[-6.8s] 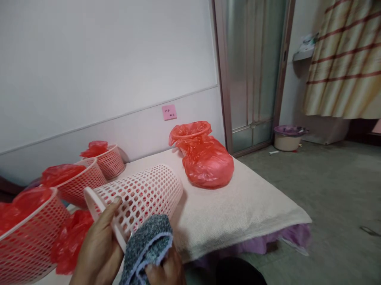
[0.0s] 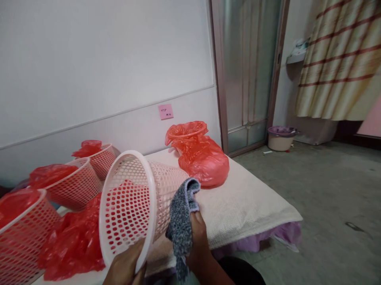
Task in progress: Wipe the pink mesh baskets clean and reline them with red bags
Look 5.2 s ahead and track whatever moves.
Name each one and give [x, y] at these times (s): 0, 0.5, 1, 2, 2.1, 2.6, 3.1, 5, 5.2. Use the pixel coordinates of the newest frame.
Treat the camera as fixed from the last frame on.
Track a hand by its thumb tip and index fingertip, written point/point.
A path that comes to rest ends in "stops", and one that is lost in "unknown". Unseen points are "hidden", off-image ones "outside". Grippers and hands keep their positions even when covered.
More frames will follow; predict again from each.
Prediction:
pale pink mesh basket: [143, 203] [147, 195] [139, 205] [155, 188] [156, 193] [155, 199] [146, 194] hidden hidden
blue-grey cleaning cloth: [183, 220] [190, 213] [192, 202] [177, 223] [175, 226] [181, 223] [180, 225] hidden hidden
left hand: [151, 260]/[154, 239] [139, 229]/[134, 220] [121, 218]/[122, 209] [146, 219]/[150, 209] [164, 246]/[163, 220] [159, 251]/[163, 230] [133, 233]/[129, 223] unknown
right hand: [179, 220]/[180, 199] [184, 219]/[188, 200] [192, 209]/[187, 193] unknown

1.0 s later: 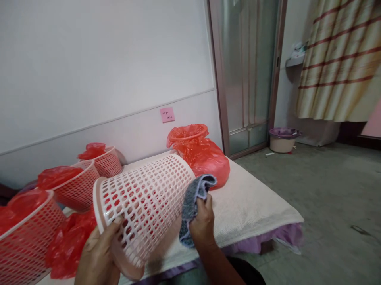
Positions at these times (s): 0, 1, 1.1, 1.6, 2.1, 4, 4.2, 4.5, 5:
pale pink mesh basket: [143, 204] [158, 188] [159, 193] [158, 199] [149, 194] hidden hidden [155, 200] [150, 202]
blue-grey cleaning cloth: [193, 203] [178, 222] [177, 225] [183, 222] [181, 225] hidden hidden [207, 202] [170, 230]
left hand: [126, 216]/[127, 208] [150, 217]/[153, 209] [166, 243]/[166, 219] [161, 249]/[165, 229] [137, 230]/[134, 221] unknown

